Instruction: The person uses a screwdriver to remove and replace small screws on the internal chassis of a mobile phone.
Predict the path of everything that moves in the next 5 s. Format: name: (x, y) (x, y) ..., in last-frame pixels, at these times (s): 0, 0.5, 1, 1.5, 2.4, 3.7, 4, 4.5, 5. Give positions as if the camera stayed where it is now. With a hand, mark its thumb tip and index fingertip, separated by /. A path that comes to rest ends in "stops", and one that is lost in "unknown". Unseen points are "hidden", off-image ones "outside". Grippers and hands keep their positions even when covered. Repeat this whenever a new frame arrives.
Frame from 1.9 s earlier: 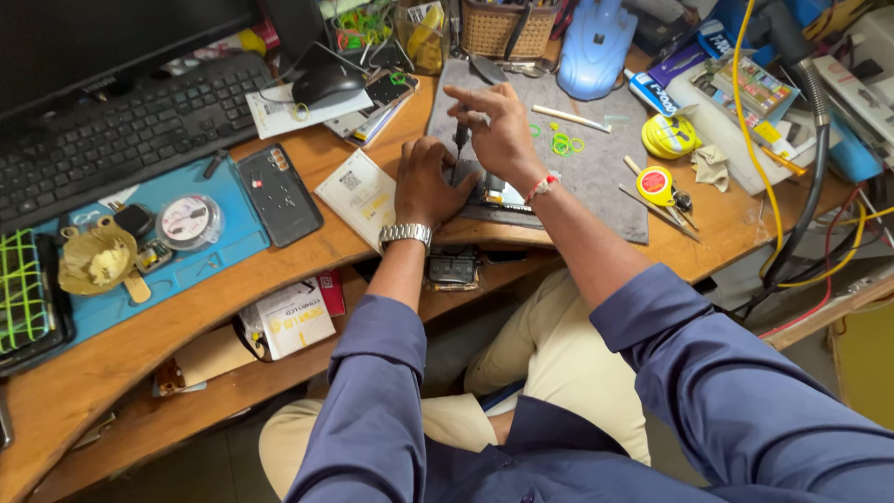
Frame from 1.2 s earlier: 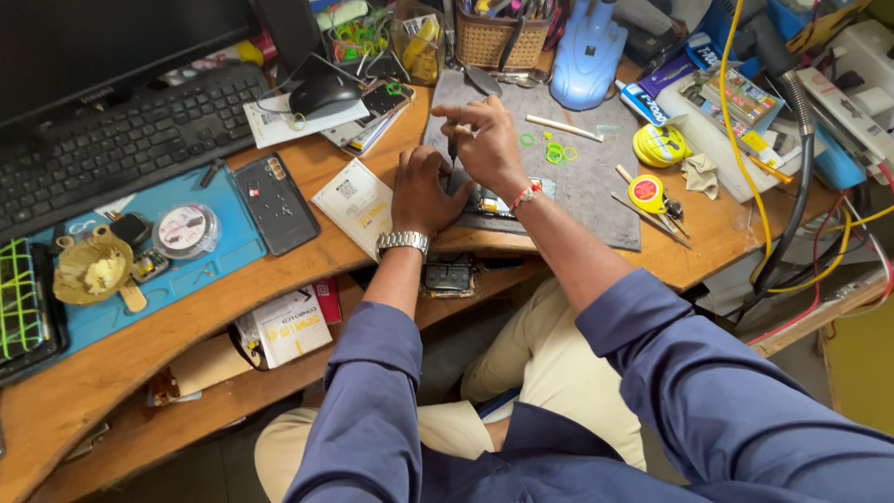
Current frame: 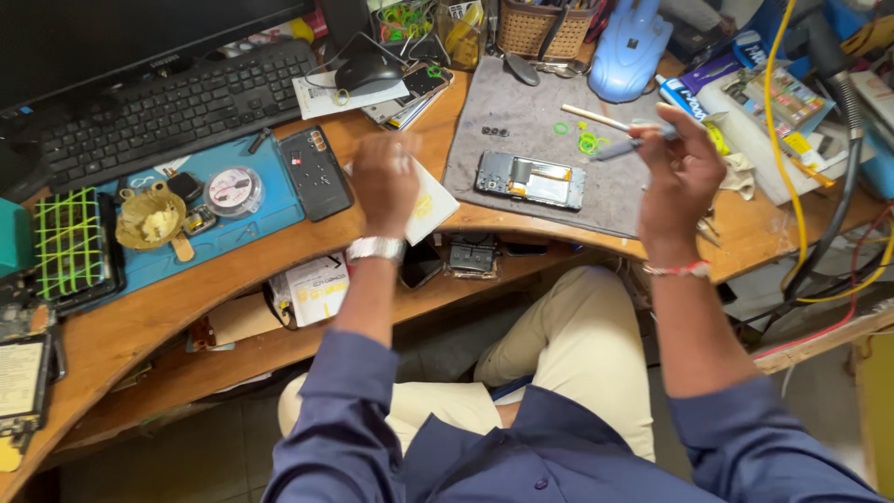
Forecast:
small dark precision screwdriver: (622, 148) (641, 176) (609, 177) (583, 148) (540, 145) (533, 153) (527, 159) stops
left hand: (404, 148)/(406, 143) (313, 173)/(312, 173) (307, 167)/(309, 168) (471, 156)/(463, 157) (509, 173)/(503, 174) (517, 173)/(509, 173) (517, 176)/(509, 174) (529, 207)/(511, 181) (529, 207)/(512, 182)
right hand: (644, 132)/(663, 108) (664, 159)/(679, 138) (630, 159)/(642, 138) (602, 133)/(611, 112) (556, 125)/(557, 104) (545, 138)/(537, 121) (539, 144)/(527, 134) (537, 142)/(522, 134) (524, 159)/(517, 137)

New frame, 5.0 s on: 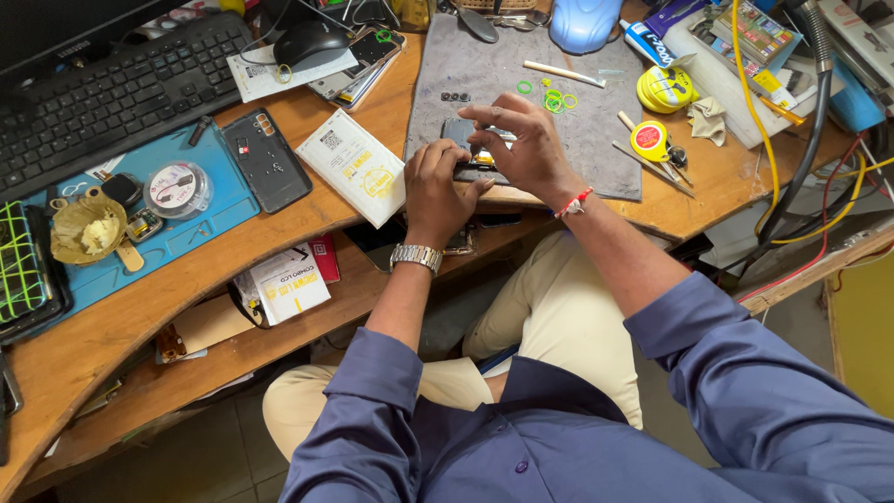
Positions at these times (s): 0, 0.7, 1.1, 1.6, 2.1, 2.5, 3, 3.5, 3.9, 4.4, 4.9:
small dark precision screwdriver: (476, 142) (477, 143) (473, 140) (474, 141) (475, 142) (476, 140) (474, 143) (516, 168) (543, 185) (557, 179) (558, 179)
left hand: (488, 186)/(467, 162) (453, 185)/(462, 150) (451, 185)/(465, 154) (451, 182)/(461, 153) (448, 183)/(460, 156) (449, 185)/(463, 153) (445, 189)/(461, 153) (266, 200)/(241, 193) (253, 179)/(250, 174) (243, 174)/(242, 179) (254, 165)/(258, 175)
right hand: (476, 137)/(466, 113) (475, 129)/(460, 108) (481, 128)/(453, 105) (481, 126)/(460, 106) (482, 125)/(454, 108) (488, 127)/(459, 104) (473, 129)/(458, 120) (527, 153)/(528, 128) (555, 172)/(558, 149) (568, 165)/(573, 143) (568, 166)/(574, 144)

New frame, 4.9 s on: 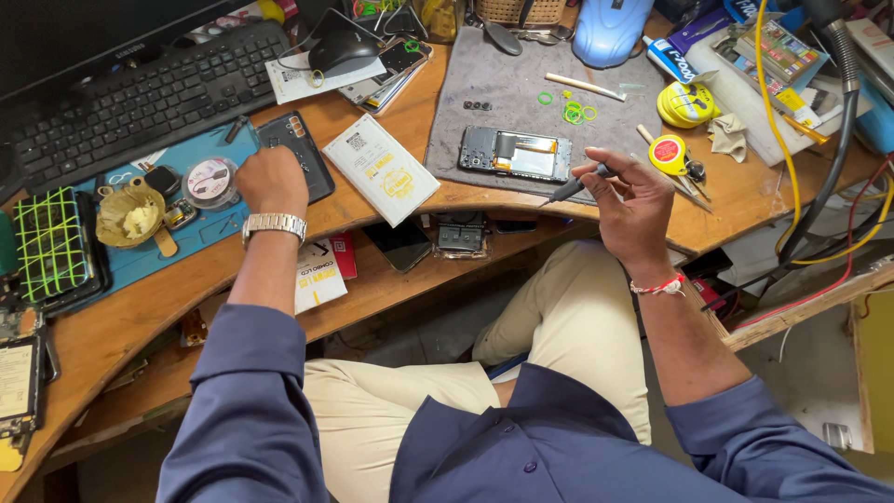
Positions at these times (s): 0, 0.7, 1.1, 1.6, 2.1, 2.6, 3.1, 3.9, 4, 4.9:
small dark precision screwdriver: (571, 187) (573, 188) (533, 133) (476, 118) (474, 115) (471, 114) (473, 110) (465, 127) stops
left hand: (280, 165)/(284, 174) (271, 158)/(261, 154) (408, 135)/(404, 145) (464, 147)/(454, 149) (465, 140)/(451, 148) (466, 137)/(453, 143) (466, 135)/(455, 139) (478, 155)/(456, 143) (489, 168)/(459, 143) (491, 168)/(452, 141)
right hand: (582, 175)/(588, 154) (585, 175)/(591, 153) (544, 121)/(546, 98) (484, 99)/(480, 77) (482, 97)/(476, 75) (480, 96)/(470, 76) (485, 88)/(474, 68) (469, 106)/(456, 101) (475, 106)/(456, 101) (467, 114)/(444, 85)

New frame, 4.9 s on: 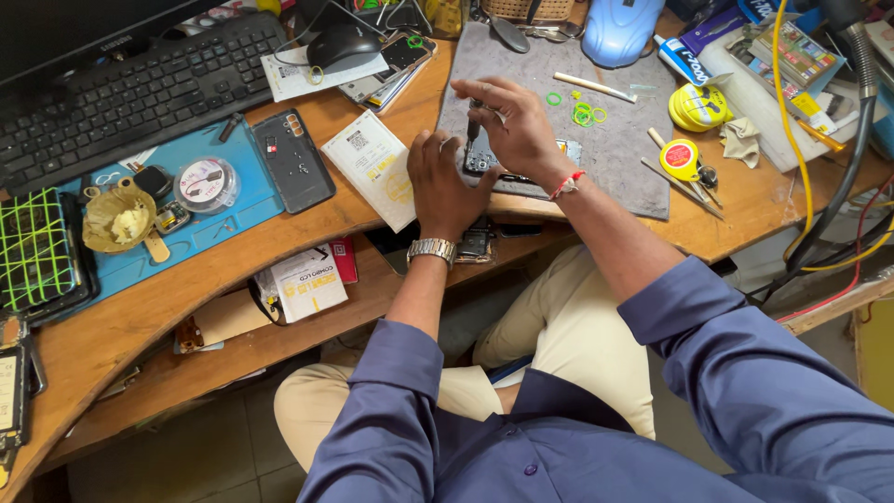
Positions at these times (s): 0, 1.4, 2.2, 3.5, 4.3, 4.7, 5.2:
small dark precision screwdriver: (472, 129) (470, 127) (462, 129) (512, 113) (508, 110) (505, 120) (501, 125)
left hand: (497, 168)/(458, 140) (491, 168)/(452, 139) (276, 182)/(267, 179) (481, 146)/(475, 148) (486, 140)/(478, 141) (488, 145)/(486, 145) (509, 161)/(492, 148)
right hand: (475, 112)/(452, 82) (476, 104)/(456, 89) (463, 112)/(443, 92) (522, 91)/(520, 67) (518, 93)/(512, 70) (516, 101)/(506, 93) (511, 106)/(487, 98)

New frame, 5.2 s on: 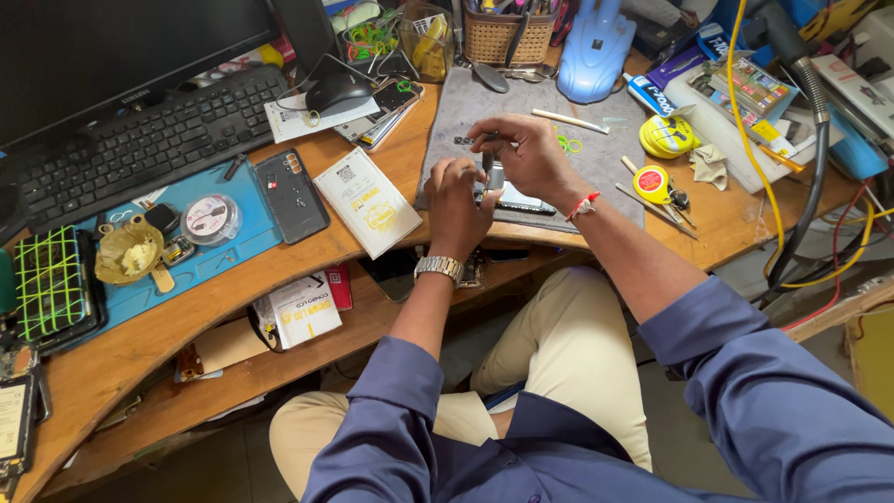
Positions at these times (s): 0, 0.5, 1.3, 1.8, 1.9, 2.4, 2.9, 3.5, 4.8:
left hand: (498, 191)/(482, 181) (508, 203)/(483, 183) (509, 201)/(469, 162) (509, 202)/(468, 162) (509, 202)/(468, 163) (510, 197)/(468, 162) (509, 201)/(471, 163) (517, 211)/(472, 168) (285, 192)/(288, 184)

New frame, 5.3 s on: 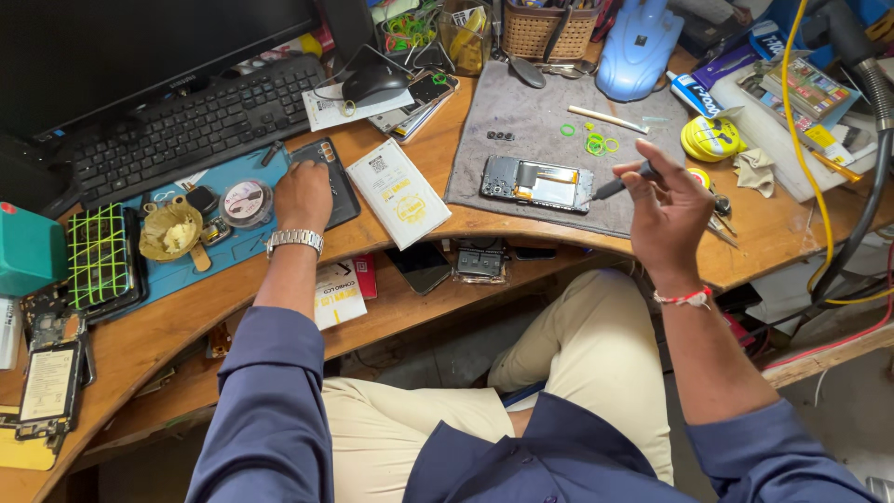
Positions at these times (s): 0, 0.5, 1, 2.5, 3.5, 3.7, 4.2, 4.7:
small dark precision screwdriver: (615, 186) (604, 211) (565, 232) (544, 248) (542, 244) (541, 249) (505, 191) (485, 164)
left hand: (316, 178)/(321, 180) (357, 180)/(360, 183) (501, 238)/(506, 248) (514, 262)/(513, 257) (518, 263)/(516, 260) (518, 266)/(514, 266) (498, 210)/(492, 211) (504, 206)/(481, 186)
right hand: (622, 172)/(637, 144) (616, 198)/(631, 172) (579, 218)/(587, 195) (559, 239)/(564, 214) (554, 233)/(557, 209) (552, 238)/(553, 216) (515, 179)/(505, 174) (496, 145)/(475, 140)

